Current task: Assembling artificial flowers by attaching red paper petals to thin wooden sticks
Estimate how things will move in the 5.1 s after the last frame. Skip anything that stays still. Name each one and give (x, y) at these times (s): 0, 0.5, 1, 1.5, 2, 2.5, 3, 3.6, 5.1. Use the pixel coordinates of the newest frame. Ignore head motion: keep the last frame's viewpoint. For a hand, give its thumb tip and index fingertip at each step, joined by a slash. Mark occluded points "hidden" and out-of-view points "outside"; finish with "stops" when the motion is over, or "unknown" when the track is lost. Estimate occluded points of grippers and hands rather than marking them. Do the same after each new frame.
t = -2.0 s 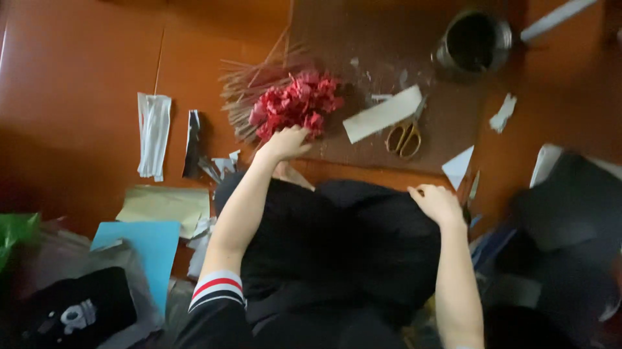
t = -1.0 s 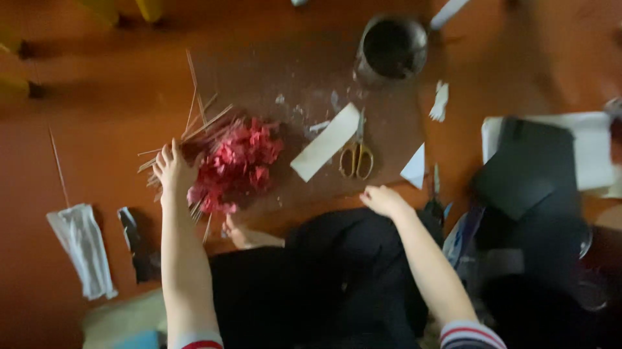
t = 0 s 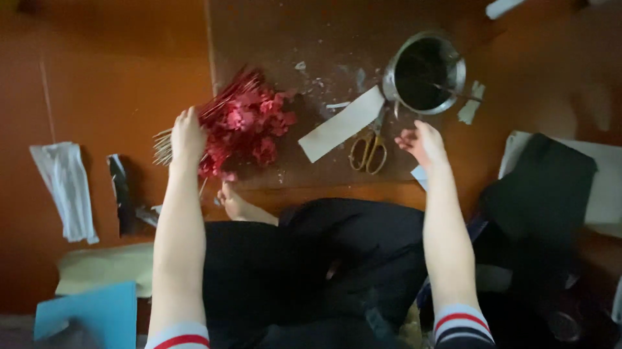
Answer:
bundle of thin wooden sticks: (199, 124) (182, 139) stops
thin wooden stick: hidden hidden (375, 94) (447, 109) (411, 113) (402, 140) (407, 140) (402, 132) (384, 134)
fringed red paper strip: hidden hidden hidden hidden hidden hidden hidden (217, 143) (255, 158)
left hand: (200, 127)/(195, 111) (223, 121)/(218, 110) (248, 143)/(235, 121) (243, 137)/(222, 118) (233, 132)/(227, 122) (232, 138)/(227, 120) (216, 138)/(214, 135) (202, 143)/(214, 134) (279, 180)/(288, 172)
right hand: (414, 118)/(412, 124) (375, 158)/(368, 155) (387, 153)/(378, 151) (441, 117)/(432, 120) (423, 134)/(418, 132) (417, 169)/(404, 169) (409, 170)/(399, 167) (392, 177)/(384, 170) (373, 182)/(363, 183)

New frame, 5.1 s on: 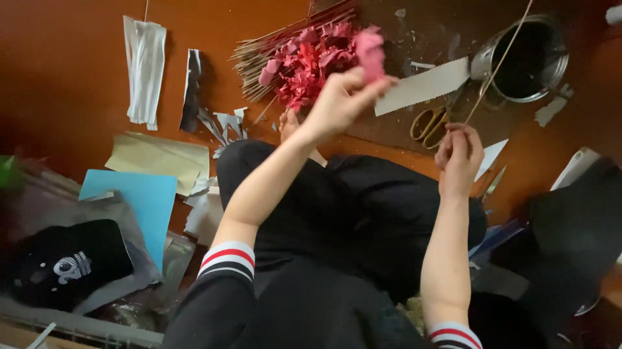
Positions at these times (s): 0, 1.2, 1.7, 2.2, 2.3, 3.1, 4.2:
thin wooden stick: (493, 78) (468, 90) (472, 93) (447, 100) (442, 98) (436, 105) (426, 110)
fringed red paper strip: (369, 54) (412, 123) (421, 114) (440, 63) (438, 72) (449, 46) (409, 60)
left hand: (387, 82)/(393, 82) (419, 118)/(426, 95) (424, 90)/(429, 86) (428, 40)/(438, 29) (428, 40)/(440, 33) (402, 25)/(414, 20) (408, 27)/(412, 33)
right hand: (458, 128)/(446, 128) (417, 124)/(418, 117) (446, 130)/(437, 121) (440, 164)/(419, 162) (438, 165)/(417, 163) (432, 170)/(413, 169) (419, 182)/(410, 174)

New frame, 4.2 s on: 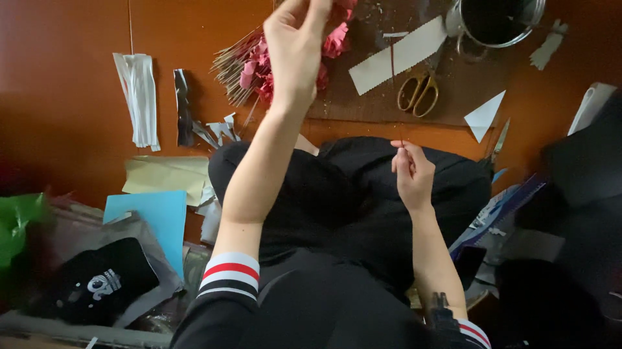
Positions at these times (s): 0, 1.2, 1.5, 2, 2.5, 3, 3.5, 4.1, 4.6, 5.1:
thin wooden stick: (394, 78) (385, 91) (384, 94) (383, 94) (386, 85) (387, 93) (381, 96) (383, 96) (379, 88) (380, 89)
fringed red paper strip: (339, 24) (374, 36) (373, 50) (366, 45) (368, 45) (374, 45) (375, 57) (390, 45) (390, 46) (393, 41)
left hand: outside (357, 27)/(379, 14) (365, 40)/(381, 22) (369, 42)/(373, 37) (359, 32)/(371, 31) (367, 37)/(378, 41) (368, 35)/(378, 42) (379, 37)/(385, 35) (381, 34)/(387, 25) (384, 31)/(394, 23)
right hand: (402, 151)/(393, 145) (395, 140)/(382, 139) (396, 146)/(383, 149) (400, 145)/(392, 136) (409, 144)/(415, 143) (401, 147)/(405, 146) (394, 151)/(394, 150) (386, 151)/(381, 152) (382, 152)/(377, 148) (376, 152)/(376, 155)

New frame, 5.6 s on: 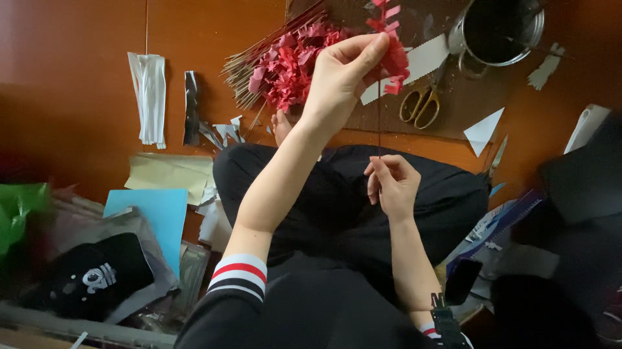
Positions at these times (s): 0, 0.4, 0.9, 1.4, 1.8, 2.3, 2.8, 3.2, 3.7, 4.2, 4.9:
thin wooden stick: (379, 99) (383, 95) (379, 102) (363, 104) (366, 104) (369, 106) (373, 105) (373, 112) (371, 112) (369, 115) (358, 110)
fringed red paper strip: (393, 50) (395, 56) (384, 63) (365, 65) (366, 67) (365, 68) (367, 70) (367, 78) (371, 81) (369, 86) (346, 83)
left hand: (383, 43)/(397, 44) (384, 49)/(395, 41) (379, 61)/(385, 53) (356, 62)/(367, 59) (359, 66)/(365, 57) (361, 71)/(373, 70) (361, 72)/(369, 69) (364, 84)/(368, 76) (368, 89)/(372, 82) (365, 96)/(371, 94) (340, 79)/(342, 74)
right hand: (377, 159)/(371, 165) (378, 156)/(362, 162) (375, 159)/(377, 158) (368, 155)/(366, 164) (371, 153)/(365, 158) (378, 155)/(368, 160) (379, 154)/(384, 155) (382, 143)/(385, 128) (404, 127)/(386, 120) (404, 125)/(392, 111) (373, 151)/(377, 147)

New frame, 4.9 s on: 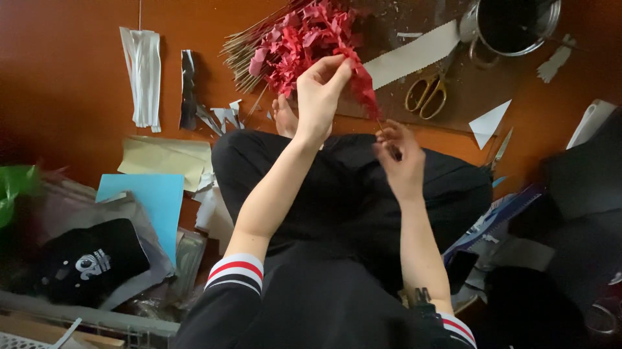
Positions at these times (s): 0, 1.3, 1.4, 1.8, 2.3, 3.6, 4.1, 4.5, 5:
fringed red paper strip: (356, 68) (368, 58) (367, 58) (368, 57) (366, 57) (367, 59) (370, 67) (369, 63) (375, 65)
left hand: (350, 63)/(352, 57) (363, 63)/(362, 62) (362, 63)/(364, 66) (369, 66)/(375, 67) (367, 67)/(372, 69) (369, 69)/(371, 70) (373, 74)/(373, 75) (367, 79)/(372, 67) (374, 78)/(377, 81)
right hand: (381, 141)/(384, 136) (381, 135)/(370, 141) (380, 135)/(369, 141) (379, 136)/(370, 140) (376, 137)/(377, 139) (377, 137)/(377, 137) (375, 136)/(370, 140) (378, 131)/(367, 139) (383, 126)/(369, 133)

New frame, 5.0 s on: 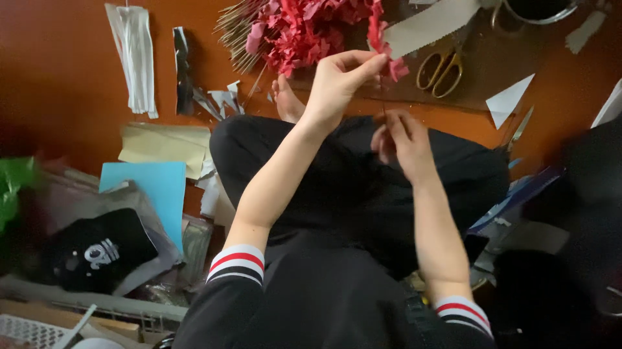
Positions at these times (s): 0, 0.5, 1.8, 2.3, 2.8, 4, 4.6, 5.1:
thin wooden stick: (381, 78) (355, 64) (408, 29) (409, 27) (420, 25) (443, 51) (440, 66) (443, 59)
fringed red paper strip: (383, 44) (357, 39) outside outside outside (448, 2) (435, 11) (453, 8)
thin dark glue brush: hidden hidden (491, 54) (542, 106) (574, 1) stops
left hand: (382, 59)/(385, 62) (364, 55)/(358, 65) (410, 4)/(401, 13) (411, 2)/(400, 14) (421, 8)/(411, 20) (446, 30)/(447, 47) (438, 54)/(447, 65) (441, 45)/(450, 48)

